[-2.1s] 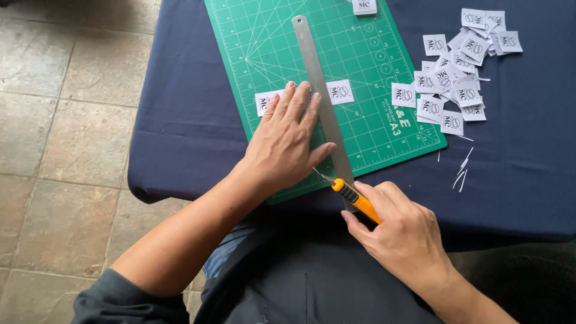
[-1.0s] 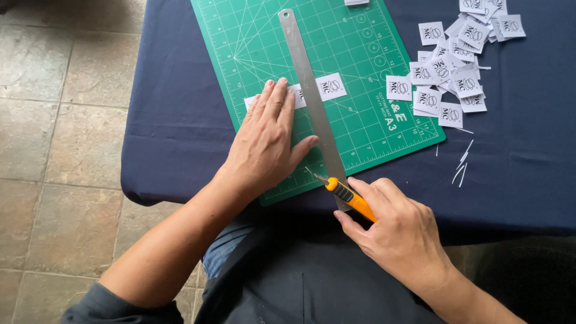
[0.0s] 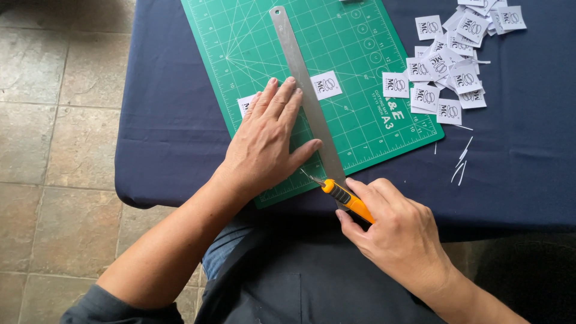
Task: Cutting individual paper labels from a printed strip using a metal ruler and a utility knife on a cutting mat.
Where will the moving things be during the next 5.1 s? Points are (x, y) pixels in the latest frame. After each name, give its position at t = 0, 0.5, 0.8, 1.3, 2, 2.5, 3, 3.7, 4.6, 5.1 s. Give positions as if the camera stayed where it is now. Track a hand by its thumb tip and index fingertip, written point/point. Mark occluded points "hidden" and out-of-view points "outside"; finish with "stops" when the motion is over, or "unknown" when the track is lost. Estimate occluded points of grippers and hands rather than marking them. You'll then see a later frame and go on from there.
metal ruler: (311, 105) (310, 106) (310, 106) (311, 106) (312, 109) (312, 109) (312, 109) (312, 108) (294, 116) (294, 115)
yellow utility knife: (347, 199) (347, 199) (347, 199) (349, 197) (330, 108) (326, 105) (336, 127) (455, 133) (370, 137) (370, 135)
printed paper label strip: (290, 95) (291, 96) (291, 96) (291, 96) (286, 97) (287, 98) (275, 100) (326, 92) (302, 101) (303, 100)
square white MC label: hidden hidden hidden hidden hidden hidden (326, 87) (395, 85) (353, 86) (353, 86)
left hand: (319, 144)/(301, 91) (321, 145)/(286, 71) (320, 145)/(293, 73) (320, 145)/(294, 75) (322, 143)/(301, 93) (323, 143)/(303, 91) (322, 143)/(303, 91) (393, 143)/(372, 81) (350, 147)/(331, 89) (350, 146)/(332, 89)
right hand: (343, 213)/(348, 180) (342, 212)/(348, 180) (342, 213)/(349, 180) (343, 213)/(349, 180) (339, 128)/(330, 86) (335, 125)/(327, 86) (349, 152)/(337, 112) (446, 152)/(476, 102) (376, 155)/(377, 112) (376, 155)/(377, 112)

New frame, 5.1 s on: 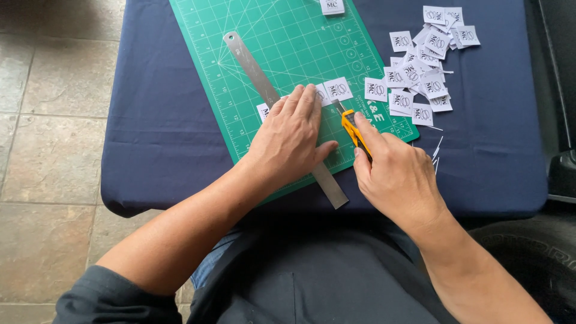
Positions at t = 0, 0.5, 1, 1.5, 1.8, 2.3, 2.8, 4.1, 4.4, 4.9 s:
metal ruler: (284, 118) (284, 118) (285, 119) (288, 119) (291, 113) (300, 106) stops
yellow utility knife: (356, 135) (352, 133) (425, 125) (352, 192) (328, 200) (339, 193) (339, 193) (337, 193) (338, 192) (348, 137)
square white MC label: (337, 89) (337, 89) (358, 92) (377, 93) stops
left hand: (337, 146)/(319, 93) (336, 147)/(318, 93) (368, 144)/(351, 92) (300, 129)/(291, 120) (304, 148)/(281, 108) (305, 147)/(288, 103) (300, 149)/(285, 108) (318, 148)/(294, 88) (319, 148)/(296, 100) (320, 149)/(295, 98)
right hand: (361, 152)/(360, 114) (365, 151)/(359, 114) (420, 142)/(440, 99) (339, 201)/(349, 179) (325, 206)/(330, 181) (335, 200)/(340, 173) (334, 201)/(340, 174) (335, 200)/(341, 172) (335, 200)/(341, 172) (352, 155)/(352, 118)

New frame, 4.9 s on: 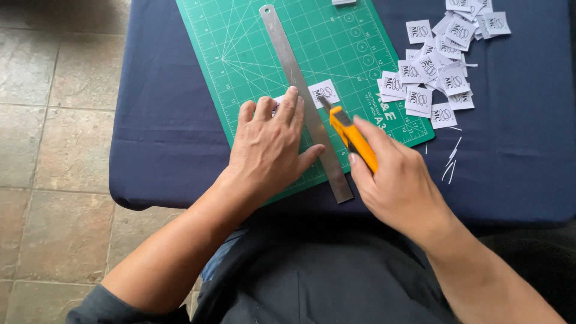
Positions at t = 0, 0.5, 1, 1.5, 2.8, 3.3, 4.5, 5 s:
metal ruler: (306, 103) (306, 103) (306, 102) (306, 103) (278, 114) (278, 112) (278, 111) (282, 114)
yellow utility knife: (353, 138) (329, 117) (323, 113) (344, 144) (314, 206) (315, 204) (315, 204) (318, 129)
printed paper label strip: (297, 103) (289, 103) (290, 104) (280, 105) stops
left hand: (324, 149)/(298, 96) (321, 148)/(298, 95) (320, 148)/(297, 94) (321, 148)/(297, 96) (287, 151)/(266, 99) (291, 150)/(269, 93) (291, 150)/(267, 91) (294, 151)/(271, 108)
right hand: (356, 157)/(357, 118) (339, 142)/(330, 101) (340, 137)/(325, 100) (356, 166)/(343, 123) (311, 214)/(311, 185) (312, 212)/(314, 183) (313, 211)/(316, 181) (323, 150)/(315, 103)

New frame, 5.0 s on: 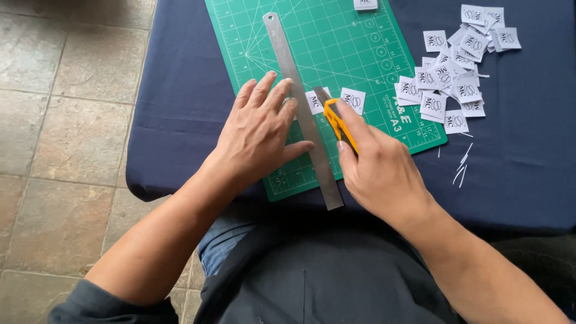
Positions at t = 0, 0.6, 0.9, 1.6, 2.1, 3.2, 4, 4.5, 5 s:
metal ruler: (302, 112) (302, 110) (302, 110) (303, 111) (301, 111) (333, 103) (347, 99) (327, 107) (308, 123)
yellow utility knife: (341, 126) (322, 119) (319, 118) (332, 144) (409, 152) (406, 161) (418, 171) (372, 182) (337, 212)
printed paper label strip: (301, 105) (301, 105) (302, 105) (293, 105) (287, 105) (300, 105) (293, 125) (301, 109) (297, 111)
square white MC label: (353, 101) (353, 101) (353, 101) (353, 101) (363, 103) (398, 112) stops
square white MC label: hidden hidden hidden (320, 100) (341, 107) (372, 114) stops
left hand: (312, 147)/(293, 105) (313, 146)/(287, 112) (313, 143)/(291, 110) (315, 144)/(289, 116) (356, 168)/(336, 113) (286, 130)/(299, 117) (276, 133)/(278, 125) (307, 152)/(305, 112) (314, 155)/(299, 117)
right hand: (344, 147)/(341, 100) (333, 141)/(322, 100) (330, 139)/(319, 101) (344, 166)/(331, 128) (408, 169)/(412, 125) (386, 178)/(388, 177) (389, 175)/(389, 150) (351, 203)/(362, 168) (329, 221)/(337, 184)

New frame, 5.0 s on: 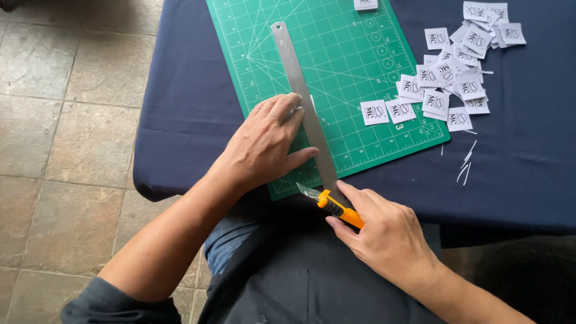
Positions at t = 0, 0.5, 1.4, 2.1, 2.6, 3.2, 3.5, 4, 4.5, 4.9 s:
yellow utility knife: (340, 210) (340, 210) (338, 210) (339, 209) (342, 125) (327, 122) (327, 127) (335, 144) (330, 123) (326, 128)
left hand: (317, 154)/(302, 116) (315, 153)/(304, 100) (314, 147)/(302, 105) (316, 148)/(305, 102) (317, 151)/(300, 116) stops
right hand: (332, 218)/(340, 182) (328, 220)/(338, 183) (326, 219)/(337, 183) (326, 219)/(337, 184) (347, 150)/(344, 104) (336, 146)/(329, 103) (337, 153)/(330, 109) (345, 171)/(339, 126) (338, 144)/(331, 102) (335, 151)/(328, 108)

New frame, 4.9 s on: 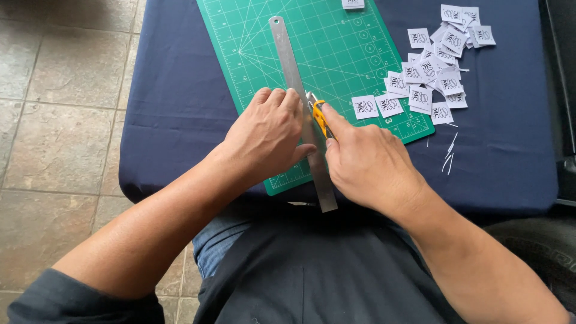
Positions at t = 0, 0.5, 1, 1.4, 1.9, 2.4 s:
yellow utility knife: (322, 121) (327, 138) (392, 151) (463, 178) (502, 191) (329, 179)
left hand: (316, 150)/(293, 112) (317, 151)/(295, 109) (329, 149)/(308, 99) (373, 202)/(365, 136) (456, 169)/(450, 167) (284, 124)/(282, 113)
right hand: (332, 143)/(323, 102) (335, 167)/(330, 124) (397, 173)/(395, 126) (463, 193)/(478, 154) (493, 202)/(498, 194) (324, 197)/(343, 153)

